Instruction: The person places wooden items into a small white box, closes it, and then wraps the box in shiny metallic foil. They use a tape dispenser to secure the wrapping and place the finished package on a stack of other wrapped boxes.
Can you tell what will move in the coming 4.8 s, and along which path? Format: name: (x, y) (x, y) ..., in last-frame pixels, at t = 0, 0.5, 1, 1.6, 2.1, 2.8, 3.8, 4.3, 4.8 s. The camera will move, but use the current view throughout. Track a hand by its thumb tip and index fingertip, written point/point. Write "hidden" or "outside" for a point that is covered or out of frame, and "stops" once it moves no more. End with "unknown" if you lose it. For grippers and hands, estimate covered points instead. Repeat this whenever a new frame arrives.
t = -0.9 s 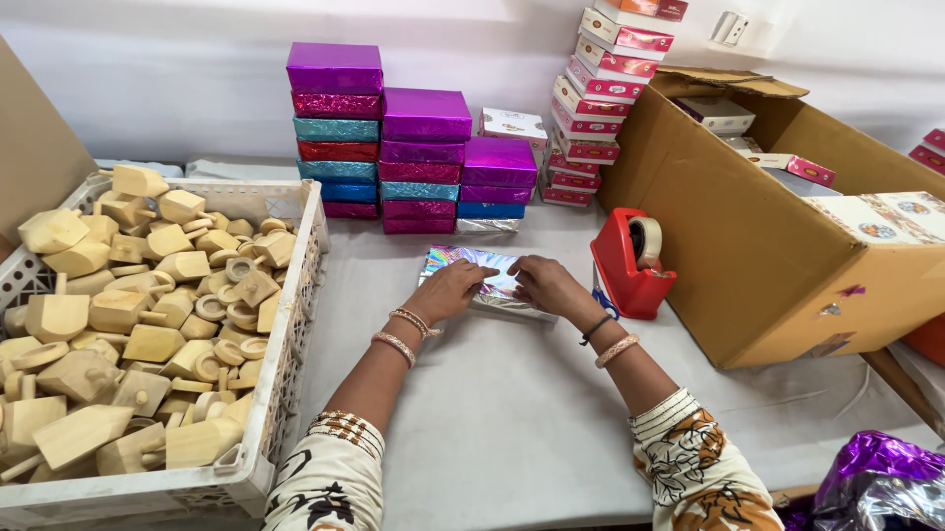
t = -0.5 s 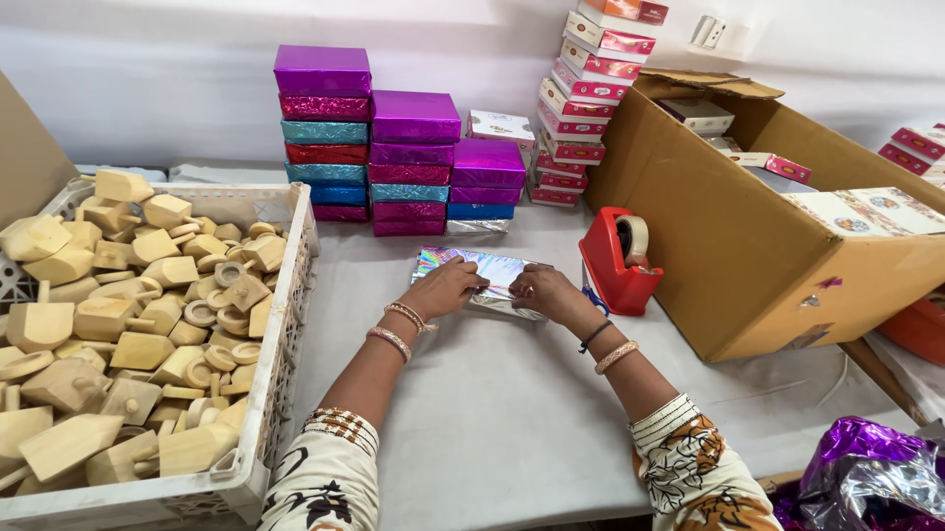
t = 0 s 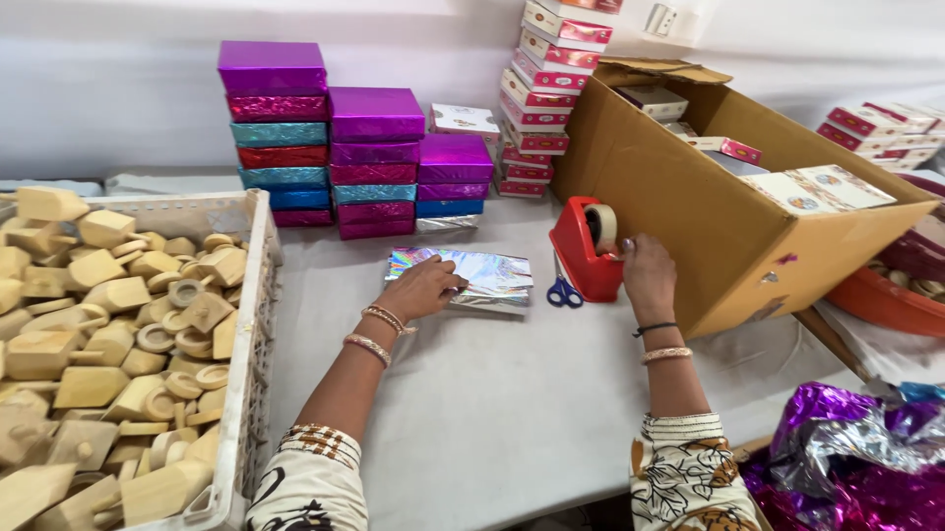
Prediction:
piece of clear tape: hidden (616, 247) (617, 247) (618, 247) (618, 248) (619, 265) (621, 264) (581, 284) (487, 278)
right hand: (623, 240)/(627, 248) (621, 242)/(628, 253) (623, 241)/(622, 249) (620, 245)/(618, 249) (625, 246)/(625, 247) (622, 263)/(623, 267) (623, 262)/(622, 268) (586, 279)/(586, 280) (487, 272)/(493, 278)

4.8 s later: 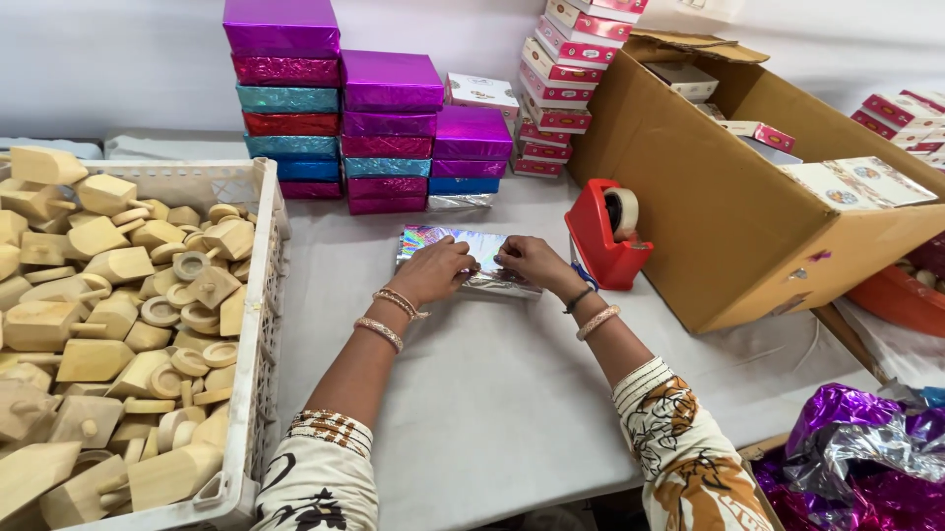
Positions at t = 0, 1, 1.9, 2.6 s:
left hand: (465, 277)/(469, 271) (464, 278)/(470, 272) (447, 277)/(450, 265) (441, 284)/(438, 274)
right hand: (497, 255)/(502, 261) (493, 266)/(506, 256) (486, 283)/(485, 253) (554, 236)/(552, 227)

